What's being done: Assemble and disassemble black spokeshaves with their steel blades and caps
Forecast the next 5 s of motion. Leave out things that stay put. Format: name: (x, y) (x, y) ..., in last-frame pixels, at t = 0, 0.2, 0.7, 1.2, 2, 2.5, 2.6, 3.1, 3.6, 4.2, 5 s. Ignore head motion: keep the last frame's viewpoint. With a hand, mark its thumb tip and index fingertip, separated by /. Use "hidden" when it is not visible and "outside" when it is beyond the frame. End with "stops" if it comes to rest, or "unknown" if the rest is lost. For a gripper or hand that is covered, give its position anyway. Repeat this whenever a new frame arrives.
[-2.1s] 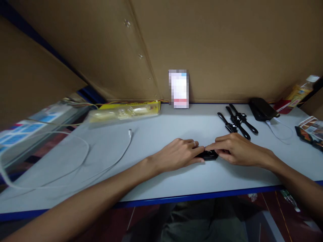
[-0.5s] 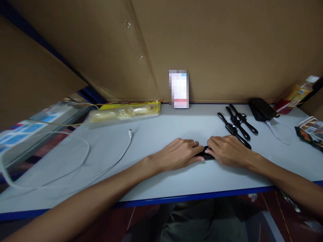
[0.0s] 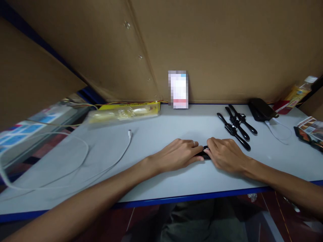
black spokeshave: (206, 153) (206, 153) (216, 134) (219, 128) (219, 128) (219, 128) (218, 128) (217, 121) (206, 118) (208, 119) (208, 119)
black spokeshave: (231, 129) (231, 129) (231, 129) (231, 129) (231, 129) (225, 124) (224, 123) (220, 120) (212, 115) (219, 118) (213, 115)
black spokeshave: (235, 122) (235, 122) (235, 122) (235, 122) (235, 122) (230, 119) (229, 119) (226, 117) (213, 110) stops
black spokeshave: (241, 118) (241, 118) (241, 118) (242, 118) (204, 145) (201, 158) (201, 158) (200, 159) (198, 160) (202, 158) (206, 156)
left hand: (205, 158)/(194, 156) (205, 158)/(195, 155) (200, 143)/(198, 133) (201, 148)/(198, 141) (201, 146)/(201, 137) (201, 146)/(193, 147) (201, 147)/(193, 147) (202, 147)/(194, 147) (203, 149)/(196, 148) (198, 146)/(188, 151) (197, 145)/(192, 150)
right hand: (206, 148)/(210, 149) (206, 148)/(209, 148) (220, 126)/(222, 125) (245, 124)/(248, 124) (216, 152)/(226, 153) (216, 135)/(220, 127) (218, 137)/(220, 120) (220, 127)/(220, 116) (213, 120)/(210, 110) (237, 125)/(236, 124) (230, 113)/(231, 120)

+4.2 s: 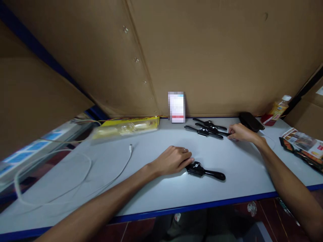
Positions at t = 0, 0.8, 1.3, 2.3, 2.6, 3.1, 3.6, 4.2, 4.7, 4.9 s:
black spokeshave: (212, 130) (207, 128) stops
black spokeshave: (196, 169) (200, 166) (198, 165) (199, 163) (198, 166) stops
left hand: (193, 158)/(184, 163) (193, 157)/(188, 162) (194, 161)/(189, 165) (199, 171)/(192, 168) (200, 173)/(190, 169) stops
right hand: (229, 137)/(229, 136) (221, 127)/(223, 132) (199, 162)/(207, 164) (203, 160)/(206, 162) (203, 163)/(204, 165) (205, 163)/(201, 164) (207, 162)/(202, 164) (209, 161)/(207, 167) (208, 161)/(204, 163) (208, 165)/(206, 169)

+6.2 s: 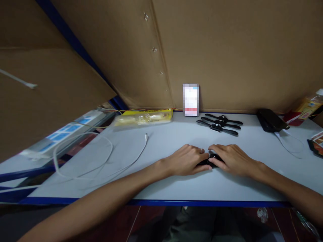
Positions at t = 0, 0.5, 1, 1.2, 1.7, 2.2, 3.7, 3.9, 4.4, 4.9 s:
black spokeshave: (216, 127) (216, 127) (216, 127) (216, 127) (216, 127) (216, 127) (216, 127) (216, 127) (223, 129) (225, 130)
black spokeshave: (211, 160) (211, 161) (211, 161) (211, 161) (212, 163) (214, 161) (202, 145) (197, 139) (196, 134) (195, 132)
steel blade: hidden hidden hidden hidden hidden (216, 151) hidden (210, 142) stops
black spokeshave cap: hidden hidden hidden hidden hidden (218, 144) (224, 140) stops
left hand: (211, 168)/(201, 163) (212, 168)/(201, 162) (212, 168)/(201, 163) (212, 168)/(201, 163) (211, 174)/(201, 163) (211, 170)/(199, 161) (199, 146)/(186, 146) (193, 134)/(180, 138) (188, 133)/(183, 132) (186, 132)/(185, 131)
right hand: (211, 159)/(212, 156) (211, 159)/(216, 158) (210, 160)/(216, 158) (210, 159)/(216, 159) (209, 160)/(215, 159) (214, 143)/(218, 146) (224, 134)/(231, 140) (230, 126)/(233, 133) (235, 133)/(234, 133) (236, 135)/(233, 135)

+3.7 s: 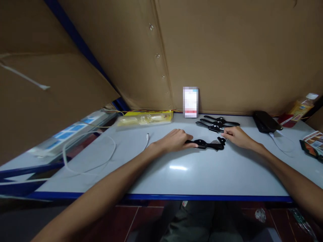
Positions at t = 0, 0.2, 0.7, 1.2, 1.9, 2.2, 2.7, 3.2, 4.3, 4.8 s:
black spokeshave: (215, 128) (215, 128) (221, 129) (223, 130) (210, 145) (208, 155) (208, 156) (208, 156) (208, 157) (208, 159)
black spokeshave: (201, 144) (196, 138) (195, 134) (194, 132) (196, 128) stops
small silver screw: hidden (228, 140) (228, 140) (228, 140) (228, 140) (228, 140) (228, 139) (226, 138) (225, 128) (225, 128)
left hand: (198, 145)/(186, 146) (192, 134)/(180, 138) (187, 133)/(182, 133) (185, 132)/(184, 132) (186, 129)/(187, 128) (187, 124)/(188, 125) (200, 146)/(198, 148) (200, 146)/(199, 149) (208, 165)/(199, 155) (208, 166)/(200, 157)
right hand: (221, 134)/(228, 139) (227, 127)/(230, 133) (233, 133)/(231, 133) (233, 136)/(230, 135) (224, 150)/(222, 149) (222, 158)/(220, 159) (230, 142)/(228, 138) (228, 139)/(228, 141) (212, 153)/(210, 153) (212, 153)/(208, 158)

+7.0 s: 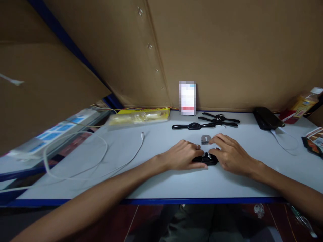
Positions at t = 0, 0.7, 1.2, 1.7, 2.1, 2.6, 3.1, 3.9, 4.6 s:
right hand: (218, 151)/(211, 156) (208, 158)/(209, 157) (209, 157)/(206, 158) (206, 158)/(209, 162) (208, 155)/(206, 149) (206, 155)/(208, 156) (208, 154)/(209, 155) (208, 154)/(208, 158) (209, 145)/(215, 149)

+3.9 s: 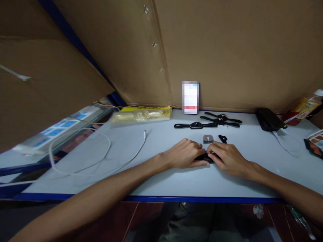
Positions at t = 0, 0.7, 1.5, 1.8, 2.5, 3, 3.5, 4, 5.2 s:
black spokeshave: (208, 159) (211, 159) (201, 132) (198, 129) stops
black spokeshave: (220, 121) (220, 121) (220, 121) (220, 121) (220, 121) (225, 124) (228, 124) (230, 120) (213, 158)
steel blade: hidden (212, 152) (226, 136) (227, 135) (223, 137) stops
black spokeshave cap: hidden (213, 144) (228, 130) (229, 130) (228, 133) stops
left hand: (209, 165)/(200, 157) (209, 166)/(197, 157) (197, 139)/(188, 138) (194, 134)/(187, 133) (195, 133)/(188, 130) (194, 133)/(189, 131) (192, 133)/(189, 131) (192, 133)/(190, 131) (201, 137)/(195, 139)
right hand: (210, 154)/(210, 157) (211, 144)/(217, 148) (226, 130)/(230, 134) (226, 130)/(228, 134) (233, 125)/(232, 125) (238, 127)/(234, 125) (241, 129)/(237, 128) (240, 127)/(236, 125) (221, 151)/(224, 152)

